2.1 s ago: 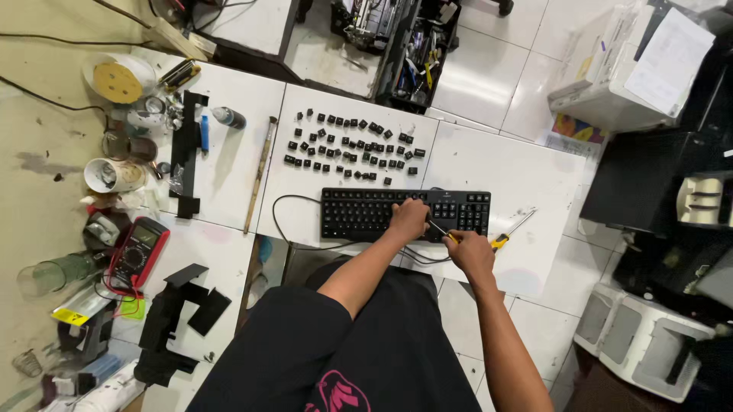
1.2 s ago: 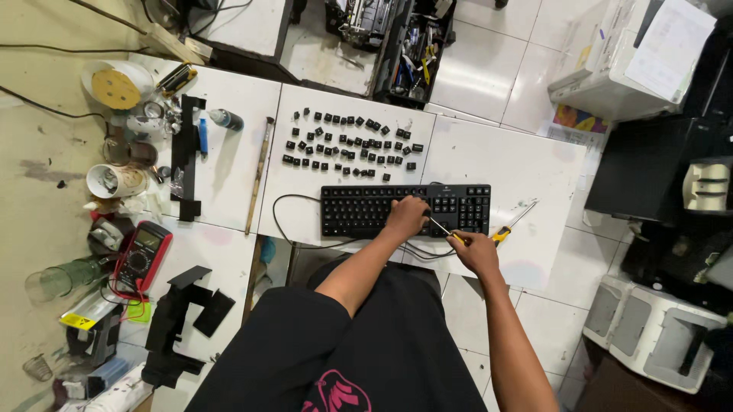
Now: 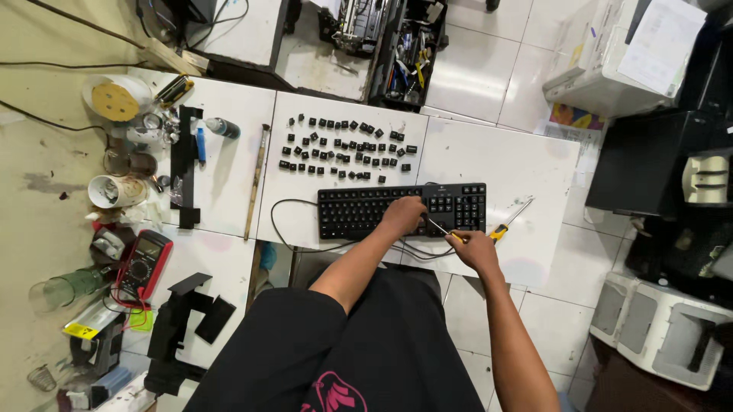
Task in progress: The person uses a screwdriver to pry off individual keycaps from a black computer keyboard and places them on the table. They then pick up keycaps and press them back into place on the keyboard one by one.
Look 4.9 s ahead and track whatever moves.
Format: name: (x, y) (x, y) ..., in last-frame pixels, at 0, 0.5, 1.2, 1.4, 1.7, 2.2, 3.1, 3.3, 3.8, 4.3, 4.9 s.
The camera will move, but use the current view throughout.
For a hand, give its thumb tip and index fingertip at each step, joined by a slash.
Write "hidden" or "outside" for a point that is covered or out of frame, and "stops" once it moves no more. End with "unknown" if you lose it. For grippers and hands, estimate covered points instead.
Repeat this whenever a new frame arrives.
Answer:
yellow-handled screwdriver: (449, 235) (449, 236) (445, 237) (442, 234) (433, 233) (438, 231) (439, 240) (445, 235) (450, 233) (449, 233) (452, 240)
left hand: (421, 220)/(423, 213) (419, 219)/(421, 212) (413, 222)/(416, 213) (417, 224)/(417, 214) (418, 223)/(417, 214) (417, 217)/(418, 215) (420, 222)/(416, 215) (419, 221)/(415, 213) (421, 221)/(416, 211) (423, 224)/(421, 211) (403, 186)/(402, 182)
right hand: (447, 237)/(451, 232) (446, 236)/(450, 235) (443, 239)/(446, 234) (442, 233)/(443, 233) (434, 233)/(440, 240) (439, 233)/(442, 248) (439, 244)/(443, 249) (443, 239)/(447, 236) (450, 235)/(450, 229) (448, 236)/(447, 229) (449, 243)/(450, 238)

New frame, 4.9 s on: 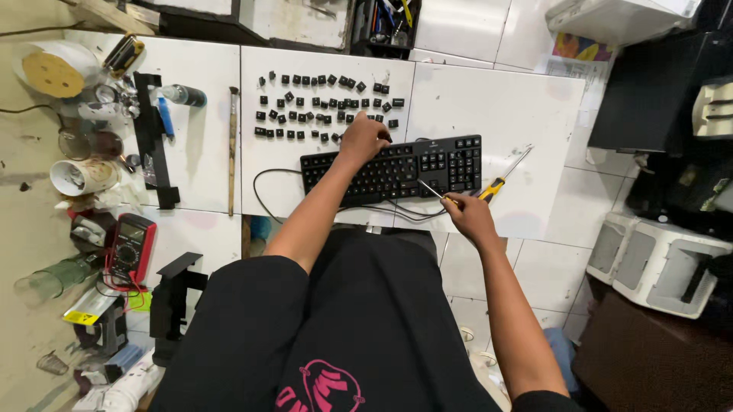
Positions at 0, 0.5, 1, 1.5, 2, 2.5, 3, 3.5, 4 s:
yellow-handled screwdriver: (444, 198) (444, 201) (441, 204) (408, 201) (435, 186) (430, 193) (415, 205) (408, 203) (404, 192)
left hand: (389, 144)/(388, 139) (381, 139)/(380, 135) (407, 191)/(409, 179) (328, 198)/(319, 181) (321, 205)/(310, 180) (317, 198)/(313, 174) stops
right hand: (442, 201)/(442, 195) (443, 203)/(443, 197) (440, 211)/(442, 202) (404, 210)/(409, 196) (430, 193)/(443, 172) (425, 202)/(437, 194) (411, 214)/(420, 199) (408, 214)/(410, 203) (405, 199)/(407, 192)

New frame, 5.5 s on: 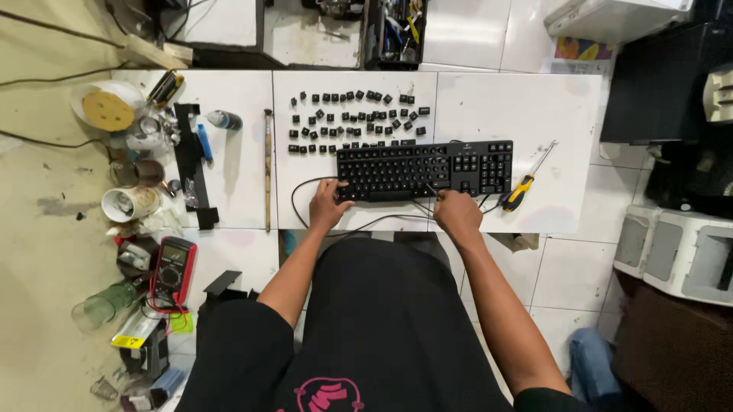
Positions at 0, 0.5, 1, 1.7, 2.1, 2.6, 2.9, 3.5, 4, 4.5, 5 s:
yellow-handled screwdriver: (438, 195) (382, 201) (371, 200) (376, 199) (379, 200) (426, 173) (431, 172) (430, 177) (429, 182) (430, 187) (425, 190)
wide black keycap: hidden hidden hidden hidden hidden hidden hidden (353, 182) (350, 189) (294, 167) (300, 163)
left hand: (352, 205)/(346, 186) (350, 197)/(347, 184) (349, 198)/(347, 183) (349, 197)/(350, 185) (348, 194)/(351, 191) (352, 199)/(352, 188) (350, 189)/(352, 178) (351, 192)/(354, 179) (350, 194)/(352, 184) (299, 173)/(297, 163) (297, 171)/(300, 159)
right hand: (439, 204)/(438, 195) (382, 207)/(385, 198) (370, 206)/(373, 201) (376, 203)/(379, 196) (378, 204)/(379, 197) (422, 184)/(430, 176) (429, 183)/(438, 172) (429, 190)/(437, 178) (429, 193)/(437, 182) (432, 199)/(438, 188) (426, 199)/(432, 190)

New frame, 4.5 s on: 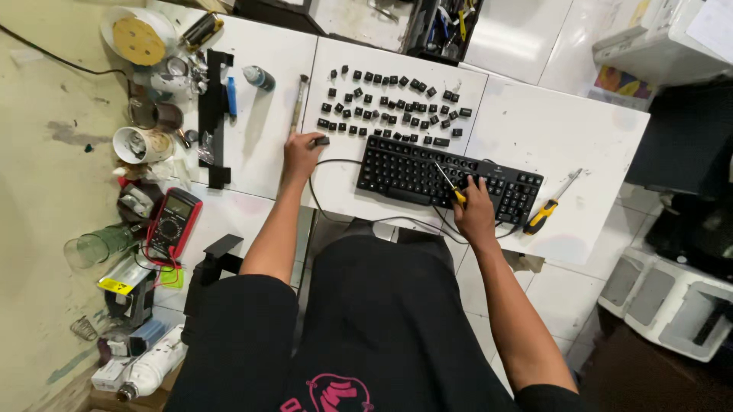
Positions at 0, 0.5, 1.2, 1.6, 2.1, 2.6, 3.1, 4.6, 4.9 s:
yellow-handled screwdriver: (455, 190) (449, 192) (404, 200) (389, 191) (403, 199) stops
small black keycap: hidden hidden hidden hidden hidden (362, 149) (335, 135) stops
left hand: (324, 147)/(324, 137) (322, 145)/(329, 133) (379, 184)/(381, 175) (380, 182)/(379, 170) (378, 186)/(379, 170) (365, 154)/(366, 147) (335, 140)/(337, 134) (327, 145)/(329, 129) (333, 146)/(336, 135)
right hand: (453, 203)/(463, 193) (448, 201)/(457, 193) (402, 202)/(403, 194) (393, 203)/(391, 196) (401, 205)/(401, 195) stops

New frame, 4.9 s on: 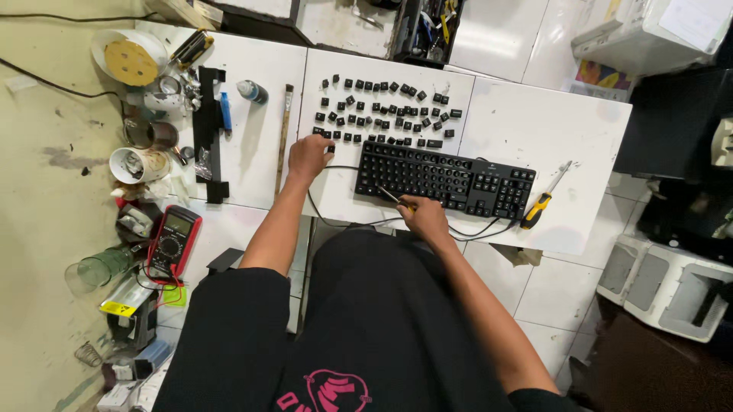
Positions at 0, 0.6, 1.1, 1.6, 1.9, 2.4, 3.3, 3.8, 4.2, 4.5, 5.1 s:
yellow-handled screwdriver: (401, 203) (402, 203) (419, 207) (398, 200) (410, 205) (411, 205) (409, 206) (427, 207) (427, 209) (425, 209) (404, 201)
small black keycap: hidden hidden hidden hidden hidden (383, 182) (335, 151) stops
left hand: (330, 155)/(332, 145) (313, 156)/(315, 144) (346, 161)/(345, 150) (384, 194)/(385, 179) (385, 190)/(385, 180) (384, 191)/(386, 182) (337, 150)/(337, 143) (333, 145)/(333, 137) (325, 155)/(329, 143) (326, 154)/(329, 138) (390, 190)/(391, 181)
right hand: (398, 207)/(399, 198) (399, 207)/(400, 198) (417, 212)/(418, 201) (399, 210)/(396, 203) (407, 208)/(410, 198) (407, 209)/(409, 198) (407, 208)/(408, 198) (424, 210)/(425, 200) (424, 215)/(425, 205) (423, 213)/(424, 204) (407, 213)/(405, 205)

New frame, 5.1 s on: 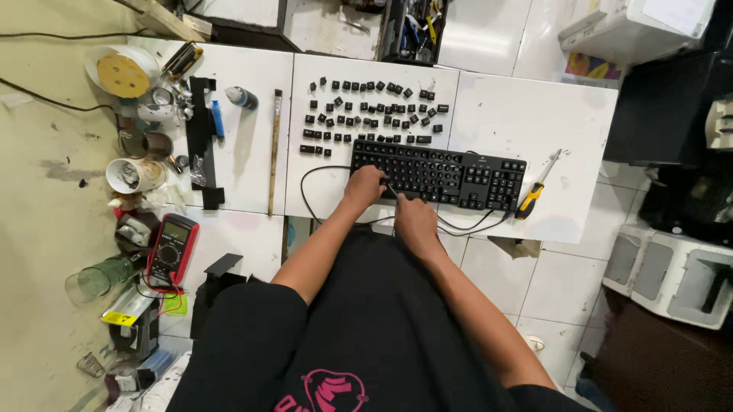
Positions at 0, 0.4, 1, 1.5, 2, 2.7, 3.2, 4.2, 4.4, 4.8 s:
yellow-handled screwdriver: (397, 196) (412, 197) (411, 198) (410, 198) (411, 199) (411, 198) (410, 198) (411, 199) (411, 199) (419, 199)
left hand: (384, 187)/(385, 178) (387, 185)/(385, 177) (337, 153)/(335, 146) (338, 149)/(338, 144) (327, 151)/(329, 144) (317, 156)/(322, 147) (330, 153)/(326, 143) (309, 156)/(310, 140) (322, 155)/(321, 142) (367, 163)/(367, 155)
right hand: (400, 207)/(399, 199) (411, 200)/(411, 191) (409, 200)/(409, 192) (409, 200)/(409, 192) (408, 200)/(409, 192) (408, 200)/(409, 192) (407, 201)/(407, 193) (407, 201)/(409, 193) (407, 202)/(409, 194) (415, 204)/(417, 195)

